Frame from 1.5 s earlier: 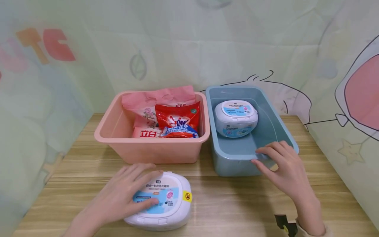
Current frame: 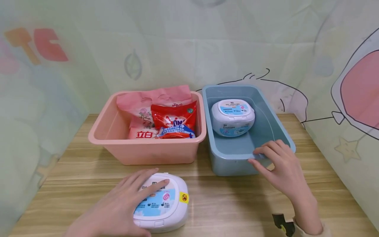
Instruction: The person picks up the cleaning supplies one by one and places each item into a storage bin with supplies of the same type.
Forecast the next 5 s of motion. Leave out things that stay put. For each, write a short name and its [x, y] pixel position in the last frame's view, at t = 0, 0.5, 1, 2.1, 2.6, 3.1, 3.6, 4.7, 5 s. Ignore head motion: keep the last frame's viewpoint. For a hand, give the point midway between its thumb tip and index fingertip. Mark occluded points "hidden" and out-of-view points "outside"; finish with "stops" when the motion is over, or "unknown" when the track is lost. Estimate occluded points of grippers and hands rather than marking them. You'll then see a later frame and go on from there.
white laundry pod box: [155, 201] [155, 201] [156, 201] [163, 194] [166, 190] [171, 189] [174, 186] [187, 175] [189, 172]
left hand: [156, 204] [156, 205] [155, 204] [160, 198] [163, 195] [167, 193] [171, 187] [184, 178] [186, 176]

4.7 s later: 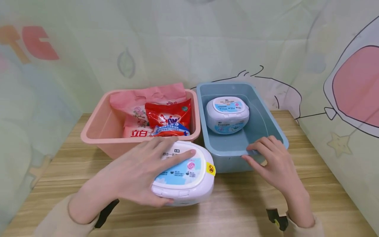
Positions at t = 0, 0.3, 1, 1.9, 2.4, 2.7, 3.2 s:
white laundry pod box: [180, 172] [182, 169] [189, 162] [197, 154] [200, 144] [206, 139] [214, 128]
left hand: [177, 175] [179, 174] [185, 168] [191, 159] [194, 151] [200, 145] [208, 131]

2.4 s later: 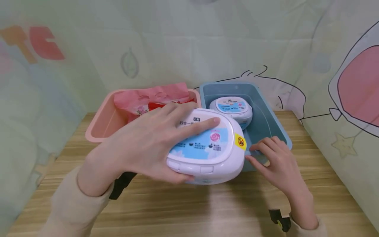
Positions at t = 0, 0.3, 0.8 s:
white laundry pod box: [204, 144] [209, 139] [217, 128]
left hand: [197, 150] [203, 144] [211, 131]

